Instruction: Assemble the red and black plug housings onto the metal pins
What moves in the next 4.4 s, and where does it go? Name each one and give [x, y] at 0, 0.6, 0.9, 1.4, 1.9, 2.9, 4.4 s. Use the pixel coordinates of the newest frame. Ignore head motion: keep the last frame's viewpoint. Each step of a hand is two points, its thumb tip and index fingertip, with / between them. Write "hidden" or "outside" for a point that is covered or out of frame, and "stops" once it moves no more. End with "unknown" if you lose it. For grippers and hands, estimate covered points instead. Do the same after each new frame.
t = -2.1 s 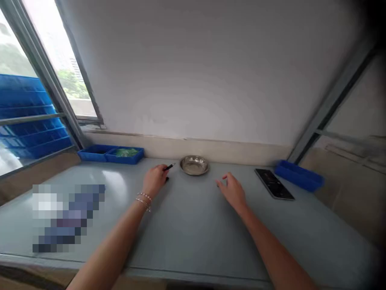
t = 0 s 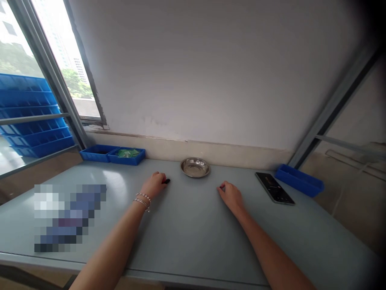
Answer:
black pen-shaped plug housing: [166, 181] [168, 182] [190, 185] [197, 190] stops
left hand: [165, 185]/[164, 183] [164, 184]/[165, 184] [186, 188]/[188, 186] [194, 192]/[196, 191] [193, 194]/[197, 193] stops
right hand: [220, 187]/[221, 190] [223, 187]/[222, 188] [210, 188]/[210, 188] [204, 190]/[204, 190] [203, 194]/[203, 191] [203, 193]/[209, 203] [202, 193]/[206, 200]

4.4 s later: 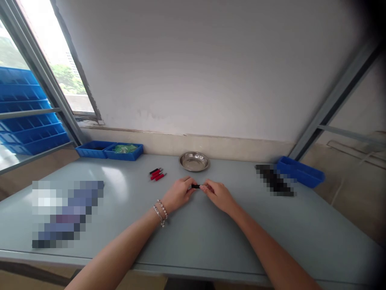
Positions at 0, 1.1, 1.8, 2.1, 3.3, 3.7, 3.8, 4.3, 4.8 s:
black pen-shaped plug housing: [195, 186] [154, 164] [152, 169] stops
red pen-shaped plug housing: [159, 177] [159, 177] [159, 177] [159, 177] [159, 177] [159, 177] [159, 177] [160, 176] [191, 180]
left hand: [193, 190]/[196, 188] [153, 166]/[154, 167] [149, 170]/[150, 172] [149, 170]/[150, 172] [149, 171]/[151, 173] [151, 169]/[152, 170] [156, 170]/[155, 171] [159, 180]/[157, 179] [189, 183]/[188, 182]
right hand: [201, 186]/[205, 193] [220, 179]/[222, 174] [217, 177]/[218, 172] [223, 175]/[219, 172] [232, 172]/[229, 174] [230, 172]/[229, 174] [230, 172]/[228, 174] [225, 174]/[223, 176] [209, 178]/[208, 181]

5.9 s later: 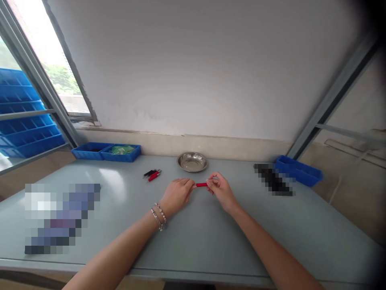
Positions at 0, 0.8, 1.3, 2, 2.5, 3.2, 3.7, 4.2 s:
red pen-shaped plug housing: [201, 184] [200, 183] [199, 182] [195, 177] [156, 163] [148, 171] [144, 170] [145, 172]
left hand: [195, 186]/[193, 189] [194, 184]/[192, 189] [193, 183]/[192, 189] [188, 178]/[187, 185] [153, 166]/[153, 170] [144, 174]/[144, 175] [139, 174]/[139, 174] [139, 175]/[140, 175]
right hand: [206, 179]/[210, 181] [204, 179]/[207, 188] [204, 179]/[207, 186] [207, 182]/[209, 181] [218, 183]/[214, 183] [222, 184]/[219, 187] stops

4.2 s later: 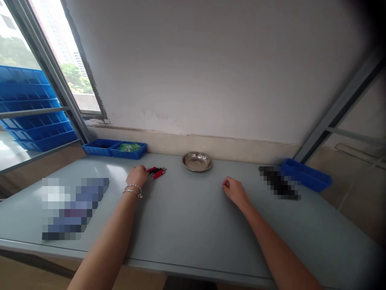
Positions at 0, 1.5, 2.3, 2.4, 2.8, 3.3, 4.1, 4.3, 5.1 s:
red pen-shaped plug housing: [159, 174] [161, 172] [175, 173] [190, 179] [201, 188] [204, 184] [204, 185] [200, 178] [153, 163]
left hand: [145, 172]/[146, 172] [162, 176]/[161, 174] [176, 176]/[174, 177] [189, 182]/[189, 182] [201, 192]/[200, 190] [200, 187]/[200, 188] [200, 186]/[201, 188] [193, 180]/[195, 181] [149, 166]/[149, 168]
right hand: [226, 186]/[223, 187] [226, 183]/[223, 183] [217, 179]/[217, 180] [210, 181]/[209, 184] [205, 184]/[211, 194] [209, 179]/[216, 190] [208, 180]/[212, 186] [212, 179]/[215, 181] [220, 176]/[220, 178]

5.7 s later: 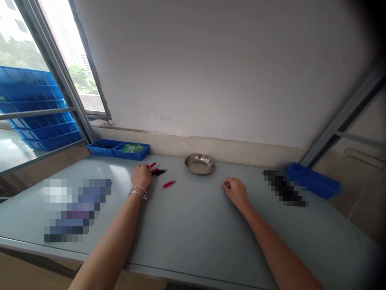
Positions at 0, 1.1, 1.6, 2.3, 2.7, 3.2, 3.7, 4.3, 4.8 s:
black pen-shaped plug housing: [160, 172] [160, 172] [164, 176] [169, 180] hidden hidden hidden hidden [169, 181]
red pen-shaped plug housing: [154, 172] [154, 172] [160, 174] hidden hidden hidden hidden hidden [164, 177]
red pen-shaped plug housing: [153, 165] [156, 170] [158, 171] hidden hidden [161, 174] stops
red pen-shaped plug housing: [168, 184] [168, 184] [168, 184] [168, 184] [171, 184] hidden hidden [183, 174] [201, 192]
left hand: [149, 169]/[149, 169] [152, 171]/[151, 171] [154, 171]/[156, 172] [171, 178]/[168, 177] [173, 178]/[170, 178] [176, 184]/[175, 182] [172, 182]/[170, 183] [186, 177]/[185, 177] [204, 196]/[205, 193]
right hand: [224, 184]/[224, 186] [225, 185]/[225, 187] [225, 185]/[225, 187] [225, 184]/[226, 185] [226, 186]/[225, 187] [225, 185]/[225, 187] [226, 185]/[225, 186] [223, 183]/[224, 183] [206, 188]/[211, 199]

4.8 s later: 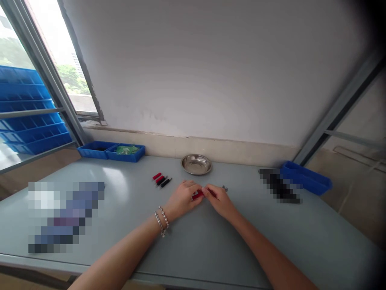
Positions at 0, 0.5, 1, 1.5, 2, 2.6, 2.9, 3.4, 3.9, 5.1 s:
red pen-shaped plug housing: [198, 193] [204, 188] [203, 188] [204, 189] [200, 193] [201, 194] [201, 194] [202, 195] [200, 196] [155, 166]
left hand: [201, 197]/[202, 194] [200, 191]/[199, 189] [198, 190]/[199, 193] [199, 190]/[200, 194] [198, 194]/[196, 201] [198, 195]/[195, 202] [201, 195]/[196, 203] [200, 197]/[197, 204] [200, 197]/[194, 205] [149, 169]/[150, 170]
right hand: [202, 189]/[208, 199] [209, 181]/[215, 193] [208, 186]/[213, 192] [208, 185]/[212, 190] [205, 189]/[209, 193] [206, 193]/[209, 195] [205, 188]/[210, 193] [207, 193]/[212, 195] [204, 194]/[209, 196] [217, 184]/[217, 185]

